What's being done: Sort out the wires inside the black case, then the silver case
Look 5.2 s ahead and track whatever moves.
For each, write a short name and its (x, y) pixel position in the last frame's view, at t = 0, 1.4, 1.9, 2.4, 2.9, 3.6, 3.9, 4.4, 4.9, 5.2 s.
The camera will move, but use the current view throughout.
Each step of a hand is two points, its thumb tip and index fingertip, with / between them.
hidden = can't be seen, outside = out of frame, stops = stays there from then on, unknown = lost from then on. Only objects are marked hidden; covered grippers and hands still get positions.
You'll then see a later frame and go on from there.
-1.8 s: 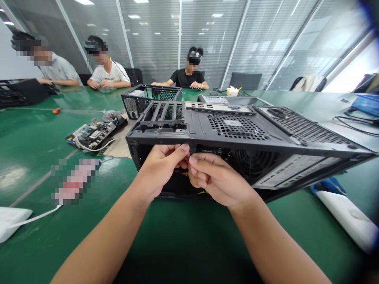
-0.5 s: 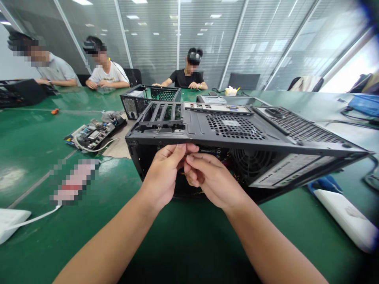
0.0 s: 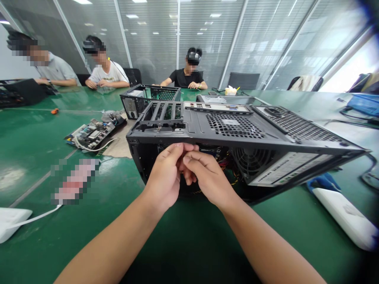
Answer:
black computer case: (228, 150) (228, 150) (228, 150) (228, 150) (228, 150) (218, 149) (218, 149) (209, 152) (195, 155) (193, 154)
red and white twisted wire: (184, 156) (182, 160) (188, 150) (197, 149) stops
left hand: (186, 142)/(192, 149) (184, 145)/(189, 153) (187, 152)/(188, 149) (205, 166)/(202, 169) (154, 179)/(124, 176) (153, 177)/(153, 171) (151, 180)/(153, 176) (141, 180)/(140, 181) (126, 172)/(124, 168) (124, 169)/(123, 166)
right hand: (183, 158)/(186, 174) (181, 165)/(177, 167) (211, 211)/(209, 216) (238, 205)/(234, 206) (262, 189)/(316, 177) (249, 188)/(249, 183) (252, 191)/(253, 187) (253, 191)/(253, 187) (255, 185)/(249, 173) (254, 184)/(247, 170)

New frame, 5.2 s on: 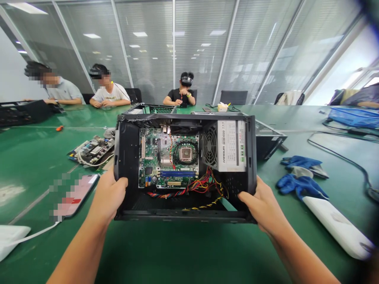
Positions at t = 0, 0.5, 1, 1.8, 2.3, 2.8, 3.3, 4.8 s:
black computer case: (185, 167) (179, 163) (165, 151) (135, 153) (142, 152) (142, 145) (143, 139) (143, 135)
left hand: (124, 183)/(124, 179) (119, 178)/(118, 176) (112, 170)/(112, 166) (82, 175)/(81, 172) (90, 171)/(88, 167) (95, 163)/(95, 159) (103, 153)/(103, 147) (107, 142)/(108, 145)
right hand: (242, 194)/(234, 181) (229, 188)/(225, 177) (215, 170)/(209, 158) (188, 166)/(180, 150) (189, 165)/(183, 151) (186, 159)/(181, 144) (180, 153)/(181, 138) (175, 153)/(181, 137)

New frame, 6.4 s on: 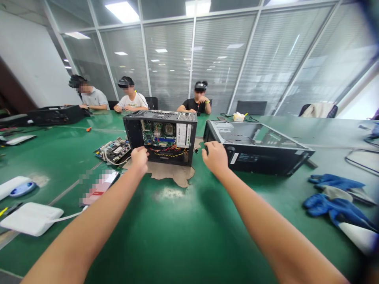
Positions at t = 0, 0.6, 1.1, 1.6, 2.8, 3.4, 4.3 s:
silver computer case: (253, 148) (254, 149) (252, 153) (250, 158) (256, 164) (264, 183) (265, 192)
left hand: (147, 149)/(146, 147) (179, 196)/(185, 197) (178, 195)/(184, 197) (181, 198)/(187, 200) (169, 163)/(150, 157) (170, 162)/(150, 157) (183, 151)/(179, 146)
right hand: (204, 150)/(204, 146) (218, 153)/(227, 144) (233, 159)/(235, 153) (245, 174)/(247, 165) (242, 180)/(249, 171) (293, 227)/(290, 204) (317, 256)/(303, 216)

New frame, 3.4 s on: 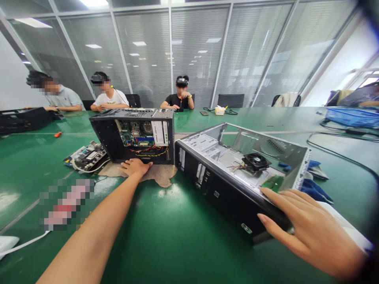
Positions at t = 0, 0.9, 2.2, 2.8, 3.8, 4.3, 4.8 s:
silver computer case: (240, 174) (241, 183) (241, 202) (203, 236) hidden hidden (177, 235)
left hand: (152, 163)/(130, 159) (160, 151)/(156, 146) outside/(245, 243) (139, 256)/(111, 273) unknown
right hand: (262, 214)/(260, 193) (281, 239)/(270, 203) outside/(323, 267) outside/(339, 265) unknown

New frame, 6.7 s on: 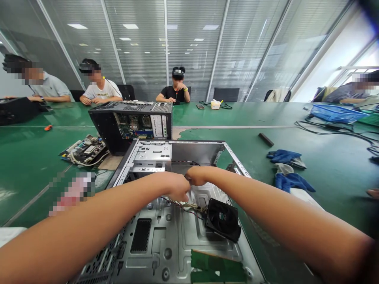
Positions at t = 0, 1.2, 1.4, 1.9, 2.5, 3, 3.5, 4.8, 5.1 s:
thin black and red cable: (188, 178) (193, 170) (192, 169) (193, 168) (193, 164) stops
left hand: (187, 201)/(181, 200) (190, 164)/(190, 162) (179, 157)/(182, 151) (180, 160)/(182, 158) (179, 155)/(180, 154) stops
right hand: (193, 184)/(189, 183) (190, 168)/(187, 169) (185, 165)/(186, 167) (180, 163)/(183, 163) (183, 157)/(184, 162) (182, 158)/(184, 163) (182, 158)/(183, 162) (182, 164)/(186, 165) (182, 163)/(184, 163)

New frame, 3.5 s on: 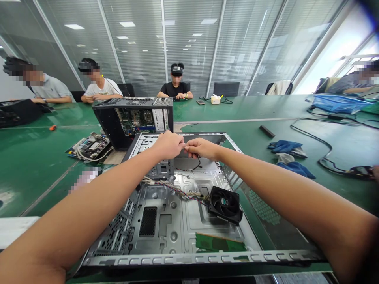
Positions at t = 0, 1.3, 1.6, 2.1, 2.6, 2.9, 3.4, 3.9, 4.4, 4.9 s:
left hand: (184, 144)/(180, 147) (185, 146)/(180, 149) (184, 146)/(180, 148) (186, 146)/(181, 148) (186, 143)/(184, 144) (188, 142)/(185, 143) (189, 146)/(186, 148) (189, 142)/(188, 144) stops

